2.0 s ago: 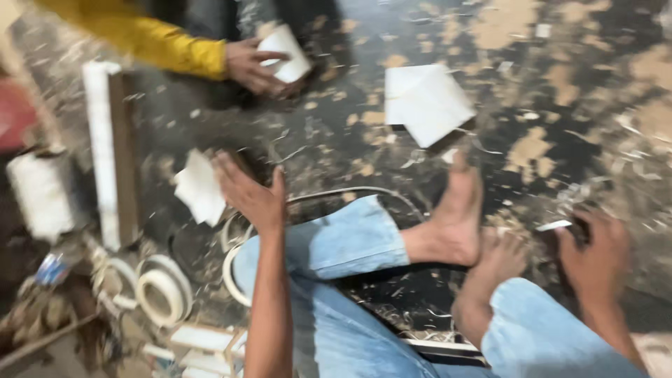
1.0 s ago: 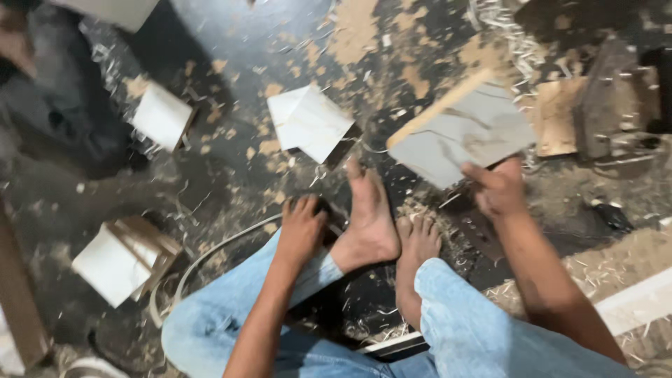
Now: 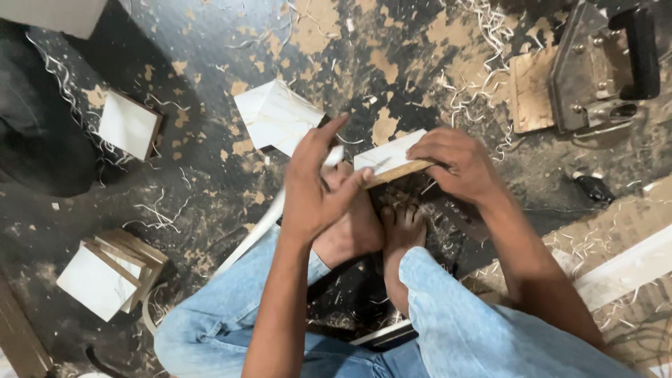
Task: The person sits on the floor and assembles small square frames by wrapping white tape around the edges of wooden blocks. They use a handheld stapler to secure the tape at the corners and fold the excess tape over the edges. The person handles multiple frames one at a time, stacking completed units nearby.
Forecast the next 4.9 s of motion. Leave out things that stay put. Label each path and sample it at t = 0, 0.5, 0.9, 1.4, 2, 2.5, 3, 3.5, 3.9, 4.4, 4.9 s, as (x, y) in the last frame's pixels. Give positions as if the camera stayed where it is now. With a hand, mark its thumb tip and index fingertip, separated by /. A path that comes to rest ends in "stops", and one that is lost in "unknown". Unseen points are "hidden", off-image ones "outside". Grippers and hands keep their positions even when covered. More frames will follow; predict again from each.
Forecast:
white marble-patterned square board: (391, 160) (410, 158) (404, 156) (399, 156) (399, 155) (400, 153) (400, 153) (410, 151) (409, 148) (406, 144) (407, 139)
roll of white edge tape with loose strip: (262, 226) (291, 209) (292, 201) (293, 212) (306, 215) (299, 215) (298, 207) (297, 201) (297, 203) (294, 216) (298, 218)
left hand: (362, 171)/(347, 126) (398, 178)/(402, 131) (394, 175)/(397, 130) (384, 185)/(374, 161) (182, 271)/(170, 254) (164, 337)/(165, 333) (265, 230)/(259, 215) (416, 180)/(425, 161) (419, 177)/(434, 152) (423, 168)/(425, 154) (416, 166)/(424, 144)
right hand: (430, 166)/(415, 156) (416, 178)/(420, 150) (422, 165)/(421, 157) (445, 166)/(440, 150) (454, 158)/(447, 141) (451, 156)/(447, 139) (453, 157)/(446, 140) (447, 163)/(442, 146) (449, 162)/(448, 149) (447, 150)/(441, 146) (442, 141)/(453, 132)

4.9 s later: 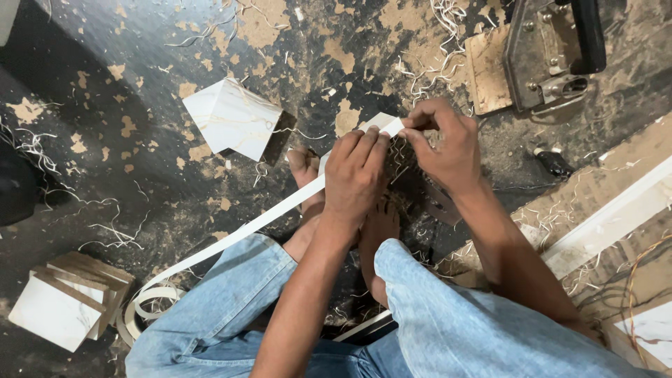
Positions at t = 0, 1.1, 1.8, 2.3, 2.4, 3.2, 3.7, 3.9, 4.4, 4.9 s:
white marble-patterned square board: (373, 126) (374, 125) (347, 140) (325, 160) (323, 163) (333, 157) (340, 153) (361, 139) stops
roll of white edge tape with loose strip: (262, 220) (251, 225) (232, 237) (212, 244) (211, 245) (219, 242) (230, 239) (233, 237) (238, 233) (222, 242)
metal clothes iron with black handle: (552, 53) (507, 105) (410, 125) (357, 153) (345, 157) (327, 170) (399, 138) (473, 103) (533, 50) (541, 53)
left hand: (378, 154)/(384, 132) (382, 147)/(384, 135) (352, 169)/(349, 151) (329, 183)/(325, 174) (329, 178)/(323, 176) (329, 180)/(321, 174) (330, 184)/(337, 167) (333, 181)/(332, 170) (333, 177)/(328, 171) (335, 173)/(324, 159)
right hand: (402, 127)/(412, 117) (513, 62)/(506, 47) (391, 106)/(384, 80) (339, 141)/(335, 119) (334, 151)/(327, 125) (324, 162)/(312, 137) (393, 110)/(387, 88) (471, 51)/(468, 31) (477, 67)/(488, 28) (403, 124)/(394, 107)

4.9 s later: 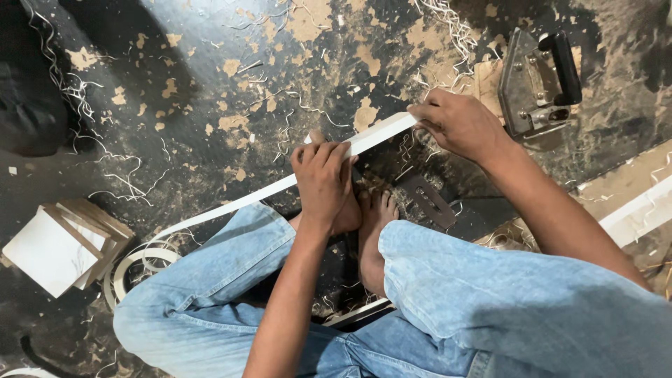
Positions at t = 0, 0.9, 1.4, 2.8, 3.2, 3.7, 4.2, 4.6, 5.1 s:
white marble-patterned square board: (378, 130) (365, 140) (378, 130) (401, 141) (401, 139) (399, 139) (402, 141) (384, 146) (358, 156)
roll of white edge tape with loose strip: (242, 202) (246, 200) (248, 199) (262, 181) (250, 184) (243, 189) (239, 190) (222, 196) (212, 215)
metal clothes iron with black handle: (538, 86) (538, 86) (538, 86) (529, 84) (452, 145) (437, 139) (448, 132) (414, 146) (385, 155)
left hand: (352, 157)/(346, 142) (352, 157)/(344, 145) (353, 159)/(346, 147) (399, 158)/(396, 142) (400, 157)/(396, 143) (403, 159)/(398, 146) (405, 160)/(400, 150) (375, 170)/(370, 156) (357, 164)/(354, 156)
right hand: (417, 125)/(411, 110) (382, 153)/(372, 104) (383, 152)/(382, 96) (544, 43)/(554, 28) (468, 86)/(459, 88) (457, 85)/(438, 93) (463, 97)/(457, 90) (414, 116)/(420, 97) (375, 129)/(374, 112)

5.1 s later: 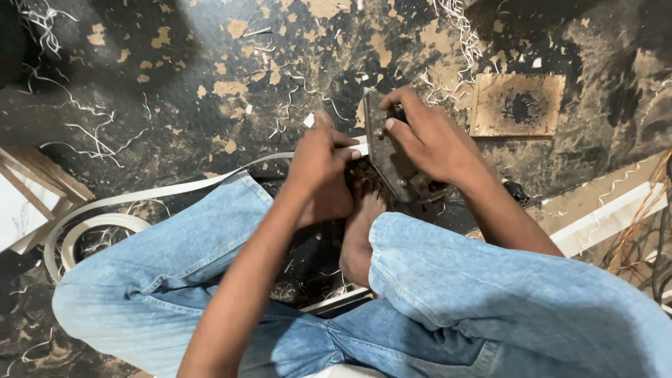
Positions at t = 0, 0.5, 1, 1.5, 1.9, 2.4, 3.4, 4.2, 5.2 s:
white marble-patterned square board: (359, 146) (351, 149) (345, 150) (372, 145) (392, 141) (386, 145) (389, 140) (360, 145) (385, 142)
roll of white edge tape with loose strip: (200, 185) (176, 196) (177, 197) (178, 164) stops
metal clothes iron with black handle: (397, 147) (372, 148) (367, 151) (378, 152) (521, 96) (536, 98) stops
left hand: (357, 154)/(355, 145) (353, 147)/(357, 137) (347, 162)/(348, 143) (354, 166)/(353, 132) (363, 156)/(368, 137) (354, 161)/(360, 146) (368, 157)/(362, 138) (432, 156)/(430, 106) (365, 156)/(361, 133)
right hand: (391, 119)/(390, 102) (371, 122)/(372, 106) (368, 121)/(370, 103) (385, 117)/(379, 98) (542, 51)/(536, 42) (432, 90)/(408, 125) (406, 152)/(409, 125) (399, 139)/(397, 127) (396, 150)/(398, 135)

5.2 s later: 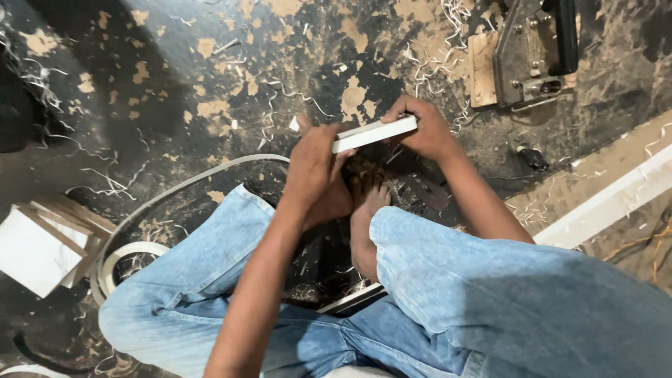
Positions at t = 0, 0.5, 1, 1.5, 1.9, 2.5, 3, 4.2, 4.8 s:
white marble-patterned square board: (374, 131) (353, 141) (348, 140) (335, 96) (343, 105) (344, 103) (352, 111) (366, 129) (373, 114)
flat slotted metal blade: (428, 192) (421, 181) (414, 171) (406, 160) (384, 171) (404, 162) (405, 139) (447, 94) (409, 176)
left hand: (352, 150)/(343, 128) (353, 152)/(348, 131) (340, 153)/(339, 131) (367, 134)/(362, 116) (357, 106)/(336, 58) (359, 108)/(343, 59) (364, 119)/(366, 72) (346, 118)/(341, 90) (362, 127)/(335, 100)
right hand: (389, 136)/(388, 120) (367, 139)/(348, 108) (348, 160)/(337, 109) (404, 163)/(414, 151) (386, 142)/(387, 136) (385, 137)/(388, 128) (382, 112)/(383, 106) (377, 103)/(372, 94) (399, 155)/(398, 155)

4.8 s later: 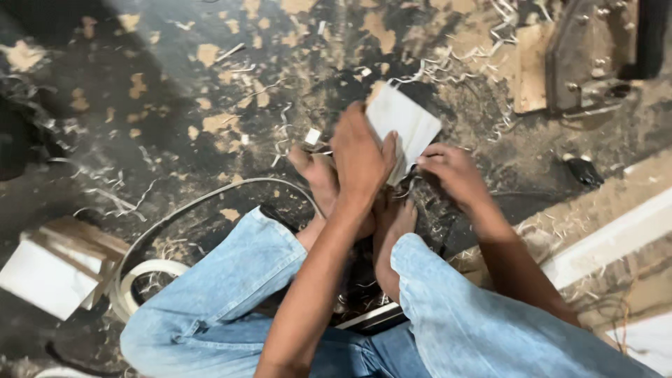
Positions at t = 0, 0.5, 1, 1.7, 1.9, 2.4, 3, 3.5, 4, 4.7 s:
white marble-patterned square board: (402, 128) outside stops
white square wooden board: (47, 278) (47, 278) (31, 266) (141, 191) (385, 111) (375, 147) (426, 145) (407, 139) (385, 146) (391, 146)
roll of white edge tape with loose strip: (178, 210) (178, 210) (178, 210) (178, 210) (178, 210) (202, 219) (255, 189) (259, 199) (256, 192) (241, 100)
flat slotted metal blade: (436, 184) (440, 162) (444, 165) (460, 191) stops
left hand: (386, 134)/(355, 103) (289, 106)/(285, 88) (95, 251)/(78, 271) (117, 246)/(100, 240) (288, 222)/(267, 183) (269, 159)/(268, 152) (424, 157)/(427, 123) (397, 162)/(397, 131) (187, 234)/(159, 242) (282, 160)/(269, 139)
right hand: (425, 159)/(423, 158) (439, 154)/(449, 143) (445, 145)/(453, 133) (425, 148)/(430, 111) (430, 160)/(416, 89) (407, 136)/(398, 123) (420, 141)/(423, 123) (426, 142)/(424, 128) (441, 141)/(440, 125) (446, 144)/(444, 124)

